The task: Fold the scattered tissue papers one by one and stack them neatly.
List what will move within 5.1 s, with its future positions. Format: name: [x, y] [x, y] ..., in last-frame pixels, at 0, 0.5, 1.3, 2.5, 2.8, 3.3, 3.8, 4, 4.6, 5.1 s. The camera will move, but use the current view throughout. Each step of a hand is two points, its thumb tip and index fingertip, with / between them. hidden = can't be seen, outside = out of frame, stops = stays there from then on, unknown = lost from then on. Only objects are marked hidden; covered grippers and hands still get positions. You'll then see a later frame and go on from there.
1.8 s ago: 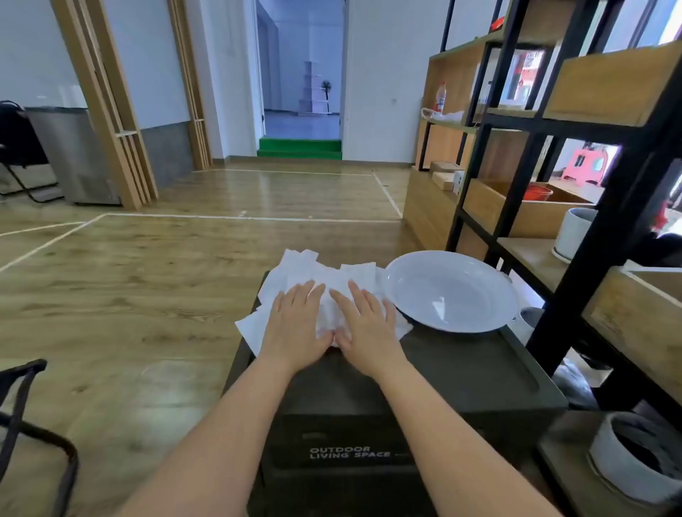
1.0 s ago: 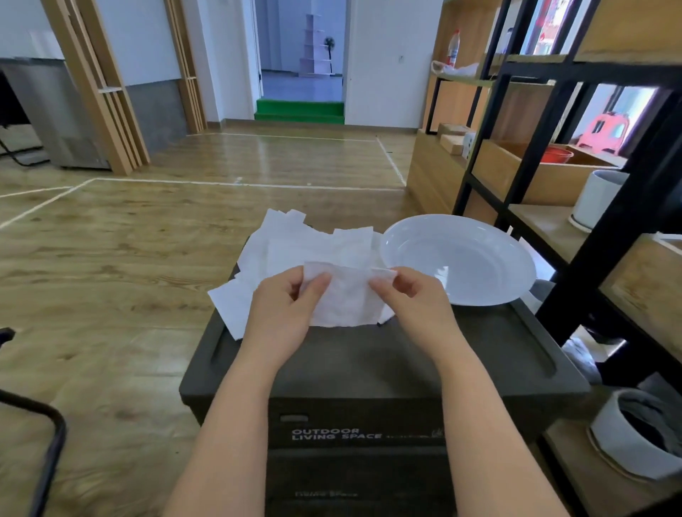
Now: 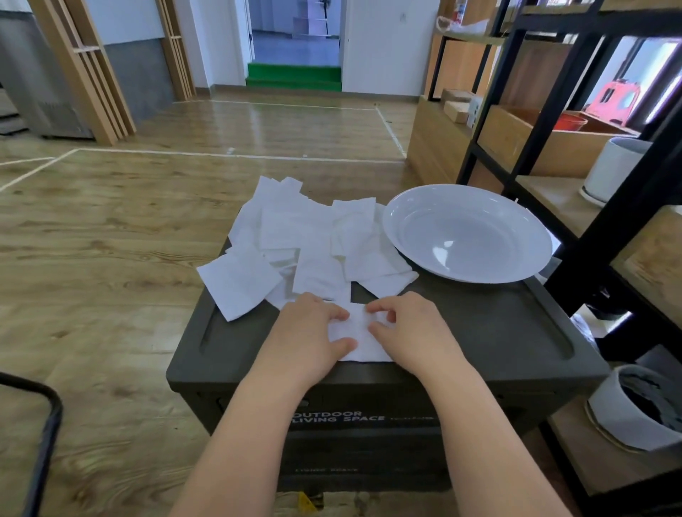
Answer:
white tissue paper: [239, 281] [238, 271] [346, 274] [360, 332] [358, 332] [370, 345] [370, 345] [370, 345] hidden hidden
white tissue paper: [322, 271] [322, 271] [322, 271] [322, 271] [322, 271] [316, 262] [352, 291] [363, 308] [363, 325] [361, 331]
left hand: [357, 332]/[351, 302] [264, 292]/[236, 277] [317, 257]/[332, 251] [328, 315]/[315, 335] [316, 287]/[294, 293] [297, 240]/[298, 245] [316, 257]/[332, 261] [318, 276]/[328, 291] [321, 290]/[318, 299] [328, 292]/[322, 281]
right hand: [371, 313]/[365, 296] [369, 298]/[367, 283] [367, 266]/[358, 267] [389, 311]/[401, 320] [386, 306]/[400, 302] [383, 289]/[392, 291] [379, 268]/[364, 282] [387, 279]/[390, 302] [392, 298]/[408, 322] [394, 298]/[402, 290]

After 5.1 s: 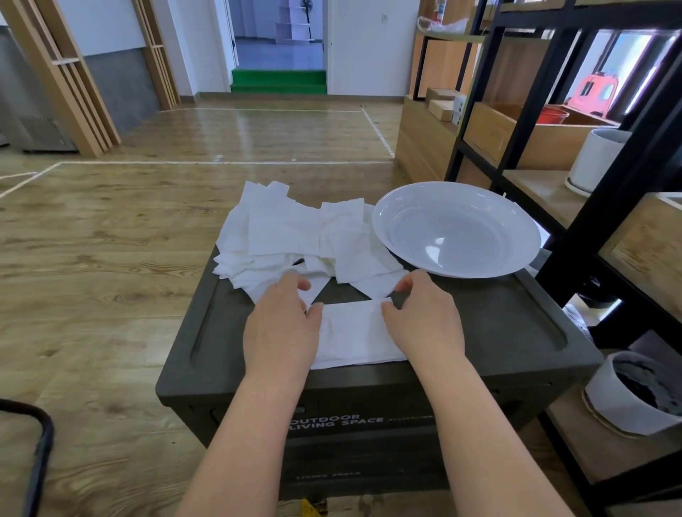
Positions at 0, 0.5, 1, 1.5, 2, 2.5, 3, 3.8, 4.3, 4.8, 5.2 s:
white tissue paper: [365, 261] [365, 261] [369, 255] [356, 289] [345, 300] [356, 328] [352, 331] [360, 342] [360, 342] hidden hidden
white tissue paper: [341, 225] [341, 225] [341, 225] [341, 225] [341, 225] [341, 225] [341, 225] [370, 253] [367, 299] [359, 325] [354, 332]
left hand: [318, 295]/[312, 284] [335, 279]/[334, 288] [352, 257]/[349, 279] [353, 303]/[354, 249] [312, 280]/[302, 320] [321, 307]/[302, 337] [321, 309]/[325, 305] [338, 238]/[338, 244] [326, 269]/[326, 288] [317, 295]/[309, 310] [313, 301]/[297, 296]
right hand: [385, 297]/[393, 289] [368, 306]/[365, 306] [371, 296]/[384, 255] [360, 289]/[354, 289] [378, 283]/[389, 314] [385, 306]/[399, 325] [377, 313]/[377, 296] [380, 281]/[397, 243] [370, 279]/[368, 273] [382, 291]/[394, 309] [385, 302]/[394, 302]

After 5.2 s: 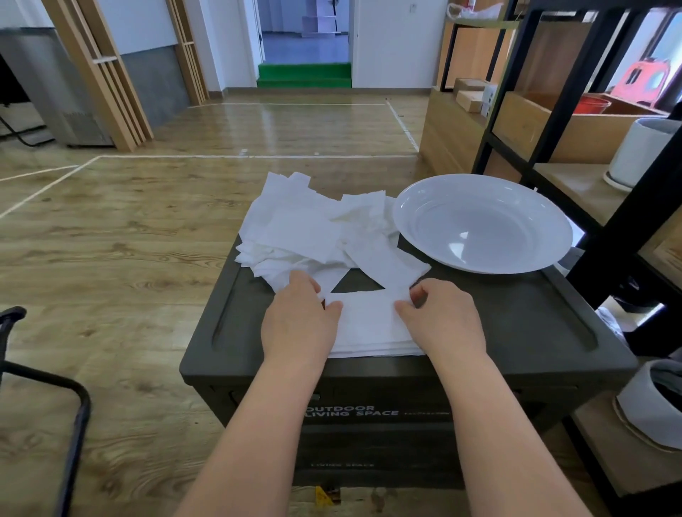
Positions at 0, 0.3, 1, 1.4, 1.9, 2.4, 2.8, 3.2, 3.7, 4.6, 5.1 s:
white tissue paper: [305, 226] [305, 226] [339, 234] [369, 276] [370, 301] [371, 320] [375, 326] [375, 326] [375, 326] hidden hidden
white tissue paper: [388, 261] [388, 261] [388, 261] [388, 261] [388, 261] [388, 261] [388, 261] [369, 245] [332, 263] [365, 314] [366, 317]
left hand: [331, 291]/[316, 286] [332, 281]/[327, 272] [335, 243]/[340, 237] [368, 274]/[350, 239] [331, 269]/[331, 288] [337, 299]/[324, 316] [349, 294]/[336, 294] [361, 313]/[355, 317] [358, 272]/[363, 254] [334, 288]/[330, 303] [338, 300]/[328, 309]
right hand: [404, 295]/[413, 296] [378, 297]/[376, 292] [374, 281]/[382, 237] [400, 248]/[399, 256] [407, 278]/[412, 301] [404, 294]/[412, 305] [398, 266]/[397, 261] [384, 268]/[383, 272] [376, 281]/[375, 285] [396, 288]/[401, 281] [412, 302]/[414, 280]

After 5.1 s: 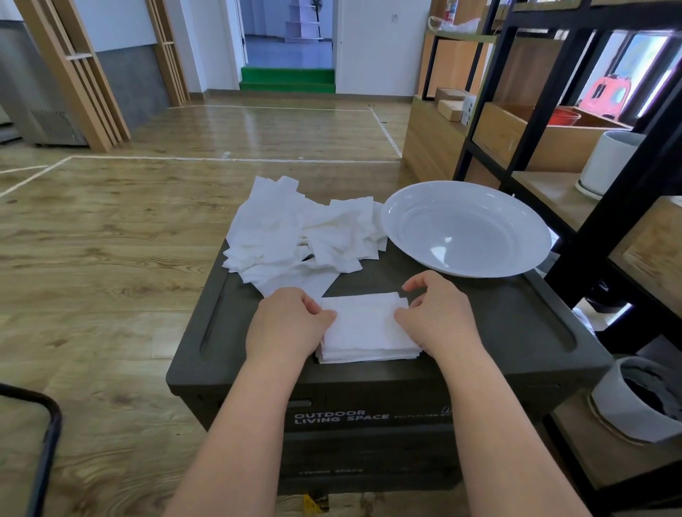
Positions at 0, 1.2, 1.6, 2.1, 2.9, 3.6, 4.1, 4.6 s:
white tissue paper: [364, 322] [382, 323] [382, 323] [382, 323] hidden hidden hidden hidden
white tissue paper: [331, 238] [334, 229] [378, 270] [375, 271] [367, 319] [370, 322] [374, 317] [359, 317]
left hand: [329, 305]/[319, 314] [333, 241]/[335, 235] [358, 237]/[352, 230] [341, 277]/[344, 277] [328, 297]/[315, 319] [343, 290]/[313, 328] [320, 301]/[313, 309] [324, 290]/[317, 256]
right hand: [401, 306]/[403, 284] [378, 286]/[375, 276] [370, 255]/[372, 243] [399, 249]/[394, 251] [394, 287]/[405, 302] [395, 296]/[405, 314] [417, 305]/[401, 300] [389, 289]/[387, 265]

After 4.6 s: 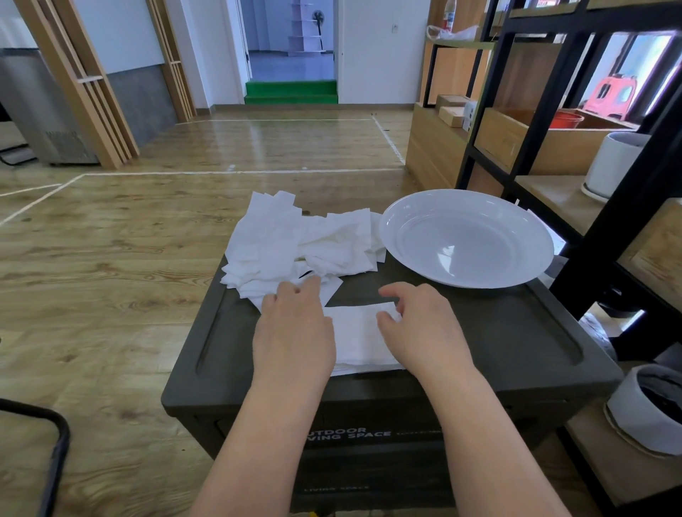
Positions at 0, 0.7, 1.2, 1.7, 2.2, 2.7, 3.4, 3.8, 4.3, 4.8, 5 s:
white tissue paper: [267, 239] [267, 239] [273, 233] [342, 302] [359, 310] [368, 257] [345, 309] [358, 299] [356, 283] [359, 284] [354, 289]
left hand: [319, 306]/[312, 271] [296, 272]/[289, 246] [289, 248]/[293, 254] [291, 245]/[314, 258] [335, 323]/[363, 250] [333, 268]/[348, 275] [291, 265]/[280, 245] [305, 259]/[290, 243] [340, 278]/[335, 263] [332, 266]/[335, 261] [315, 266]/[325, 290]
right hand: [385, 303]/[383, 279] [372, 317]/[363, 300] [370, 304]/[368, 279] [371, 269]/[381, 248] [399, 270]/[407, 247] [389, 283]/[377, 265] [385, 265]/[398, 310] [399, 274]/[397, 302] [384, 268]/[384, 243] [395, 259]/[384, 263] [392, 268]/[382, 294]

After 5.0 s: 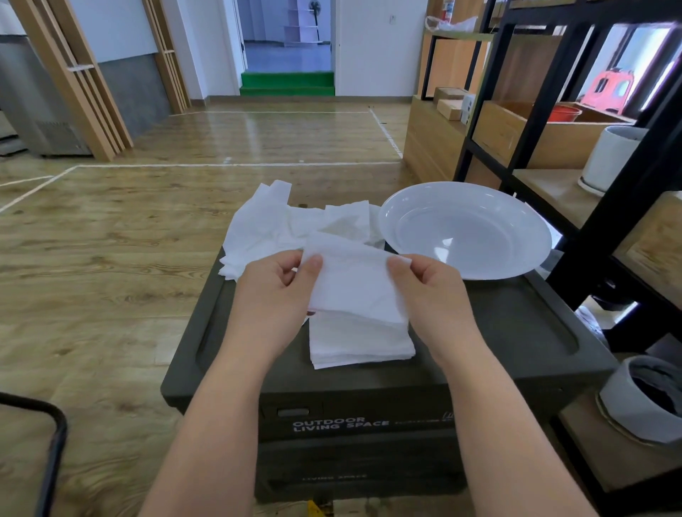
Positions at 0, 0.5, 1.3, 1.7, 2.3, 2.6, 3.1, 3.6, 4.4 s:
white tissue paper: [355, 278] [356, 320] [329, 323] [352, 327] stops
white tissue paper: [257, 217] [257, 217] [257, 217] [257, 217] [290, 189] [333, 226] [316, 242] [266, 242] [350, 253]
white tissue paper: hidden hidden hidden hidden hidden hidden [366, 273] [396, 252] [412, 215]
left hand: [314, 256]/[325, 281] [313, 298]/[304, 334] [306, 302]/[293, 315] [261, 207]/[232, 192] [270, 201]/[283, 181] [303, 239]/[309, 209] [286, 240]/[282, 238] [241, 228]/[245, 232] [318, 240]/[328, 216]
right hand: [392, 258]/[382, 285] [382, 281]/[399, 308] [351, 305]/[349, 301] [353, 308]/[349, 307] [356, 293]/[355, 289] [348, 280]/[367, 232] [382, 249]/[371, 250] [385, 254]/[383, 257] [383, 250]/[374, 226]

